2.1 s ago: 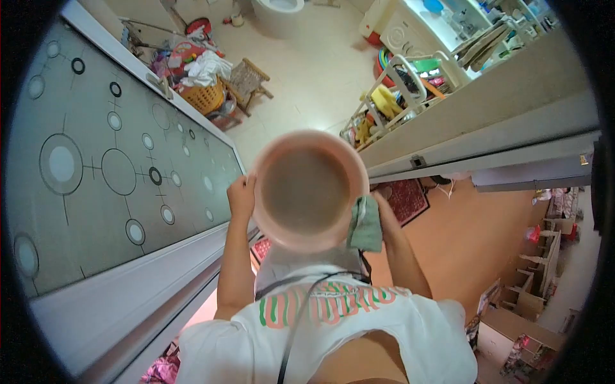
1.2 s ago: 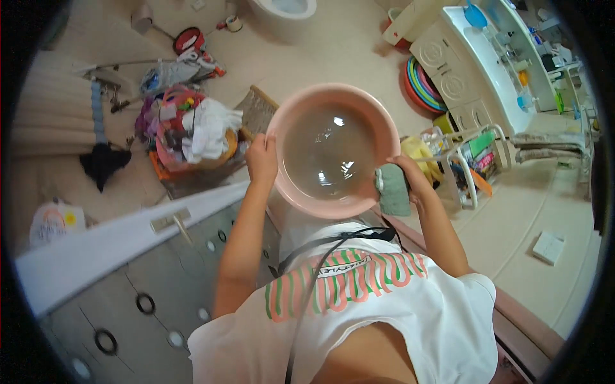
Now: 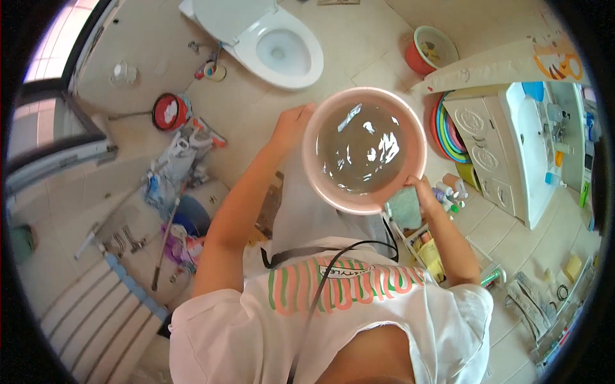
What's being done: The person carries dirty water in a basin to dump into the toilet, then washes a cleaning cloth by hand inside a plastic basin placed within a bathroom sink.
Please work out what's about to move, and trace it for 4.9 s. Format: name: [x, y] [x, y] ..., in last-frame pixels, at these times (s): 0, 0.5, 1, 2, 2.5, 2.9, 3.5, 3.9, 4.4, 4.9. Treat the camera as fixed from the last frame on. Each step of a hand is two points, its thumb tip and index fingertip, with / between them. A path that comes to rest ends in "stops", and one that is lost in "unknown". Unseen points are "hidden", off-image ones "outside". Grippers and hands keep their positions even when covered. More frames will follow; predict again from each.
pink plastic basin: [364, 151] [342, 130] [354, 133] [340, 84] [332, 64] [323, 44] [297, 27] [284, 16] [277, 13] [330, 38]
green cleaning cloth: [405, 207] [357, 181] [355, 174] [355, 125] [357, 100] [348, 77] [317, 61] [303, 51] [292, 51] [319, 72]
left hand: [312, 110]/[312, 122] [284, 96]/[278, 92] [300, 94]/[295, 79] [222, 42]/[212, 49] [254, 209]/[251, 216] [264, 210]/[263, 217] [262, 206]/[261, 211] [269, 205]/[268, 211] [266, 207]/[265, 213] [252, 172]/[251, 181]
right hand: [407, 181]/[405, 183] [370, 164]/[369, 166] [369, 161]/[369, 163] [363, 104]/[362, 104] [359, 77]/[360, 74] [350, 53]/[354, 49] [328, 36]/[338, 17] [319, 31]/[323, 9] [312, 28]/[317, 6] [347, 58]/[350, 56]

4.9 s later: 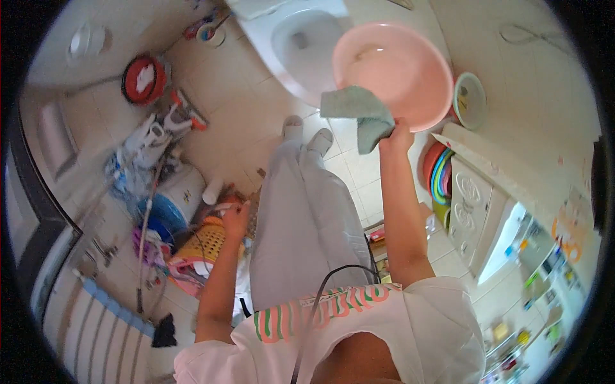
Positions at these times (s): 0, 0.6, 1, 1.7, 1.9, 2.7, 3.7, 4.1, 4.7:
pink plastic basin: [393, 78] [454, 233] [468, 273] [505, 235] [501, 230] [508, 237] [495, 224] [498, 223] [507, 228]
green cleaning cloth: [360, 113] [441, 262] [499, 280] [527, 244] [530, 244] [513, 232] [502, 227] [496, 227] [504, 225]
left hand: [247, 203]/[243, 210] [457, 251]/[465, 235] [512, 272]/[510, 269] [537, 239]/[535, 237] [538, 239]/[537, 237] [517, 230]/[516, 224] [510, 227]/[504, 221] [500, 224]/[498, 221] [512, 216]/[508, 213]
right hand: [403, 117]/[405, 112] [433, 270]/[432, 259] [455, 297]/[452, 287] [496, 253]/[492, 248] [493, 254]/[486, 258] [523, 235]/[520, 231] [501, 235]/[501, 236] [502, 234]/[503, 232] [510, 230]/[508, 226]

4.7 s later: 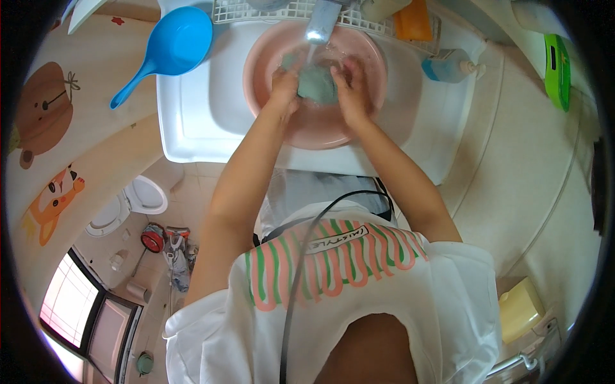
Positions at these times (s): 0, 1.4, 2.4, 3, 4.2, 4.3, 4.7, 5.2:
green cleaning cloth: [315, 83] [309, 72] [308, 53] [298, 65] [326, 68] [327, 69] [326, 80] [308, 80]
left hand: [302, 56]/[305, 56] [305, 73]/[313, 74] [312, 56]/[287, 55] [283, 46]/[297, 49] [301, 46]/[303, 48] [301, 45]/[302, 47] [315, 54]/[318, 54] [300, 52]/[300, 58]
right hand: [336, 69]/[342, 60] [323, 41]/[314, 39] [330, 46]/[327, 45] [294, 41]/[298, 34] [349, 61]/[347, 55] [350, 62]/[352, 55] [351, 59]/[347, 52] [326, 57]/[331, 47]

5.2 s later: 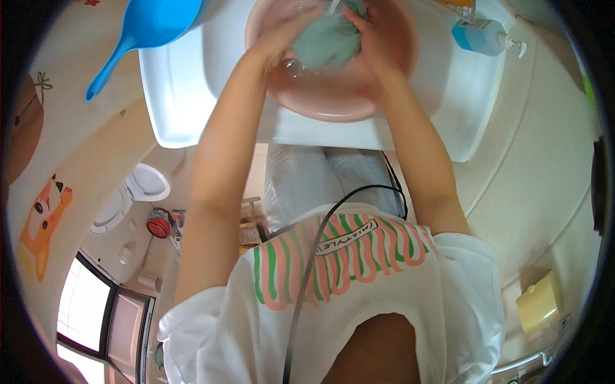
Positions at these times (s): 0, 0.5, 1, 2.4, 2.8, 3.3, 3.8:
green cleaning cloth: [327, 40] [340, 29] [330, 25] [330, 48] [333, 46] [329, 50] [323, 32]
left hand: [317, 9]/[316, 16] [322, 29]/[325, 6] outside/[311, 5] outside outside outside [303, 4]/[294, 13]
right hand: [350, 14]/[355, 4] [357, 34]/outside [364, 23]/[364, 3] [333, 7]/[334, 11] [339, 5]/[339, 10] [336, 7]/[333, 13] [352, 7]/outside

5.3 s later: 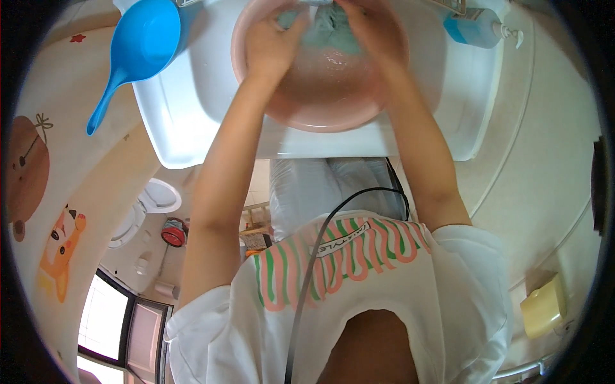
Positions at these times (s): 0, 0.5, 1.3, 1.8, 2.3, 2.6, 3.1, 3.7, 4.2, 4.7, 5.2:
green cleaning cloth: [325, 29] [305, 46] [318, 42] [317, 45] [303, 37] [305, 32] [293, 46] [311, 31] [300, 22] [311, 74] [320, 75]
left hand: [306, 22]/[294, 28] [283, 16]/[292, 28] [265, 22]/[276, 14] [281, 24]/[290, 17] [286, 11]/[278, 17] [265, 11]/[273, 13] [263, 31]/[276, 29] [303, 28]/[294, 16] [309, 13]/[309, 9] [293, 43]/[312, 44] [290, 49]/[321, 39]
right hand: [340, 4]/[345, 0] [314, 12]/[312, 29] [344, 2]/outside [343, 8]/outside [325, 21]/[326, 7] [336, 5]/outside [301, 6]/[296, 10] [327, 19]/[325, 8] [320, 23]/[314, 16] [335, 4]/outside [296, 75]/[292, 59]

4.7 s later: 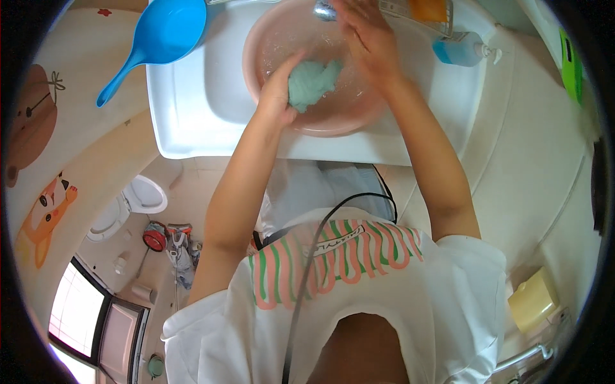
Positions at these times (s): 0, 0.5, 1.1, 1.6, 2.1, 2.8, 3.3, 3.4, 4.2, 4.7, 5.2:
green cleaning cloth: [311, 84] [320, 82] [325, 80] [330, 65] [336, 70] [312, 62] hidden hidden hidden hidden [231, 98]
left hand: [298, 53]/[314, 57] [296, 58]/[323, 52] [305, 47]/[330, 43] [316, 39]/[335, 34] [319, 49]/[342, 44] [301, 24]/[318, 22] [304, 37]/[313, 36] [295, 33]/[317, 33] [292, 33]/[323, 30] [306, 48]/[331, 45] [198, 70]/[238, 56]
right hand: [340, 22]/outside [301, 79]/[299, 64] [321, 60]/[316, 59] [309, 67]/[320, 55] [326, 68]/[332, 61] [298, 72]/[314, 58] [308, 80]/[319, 71] [310, 80]/[321, 70] [302, 79]/[303, 65] [306, 80]/[303, 67] [376, 56]/[379, 47]

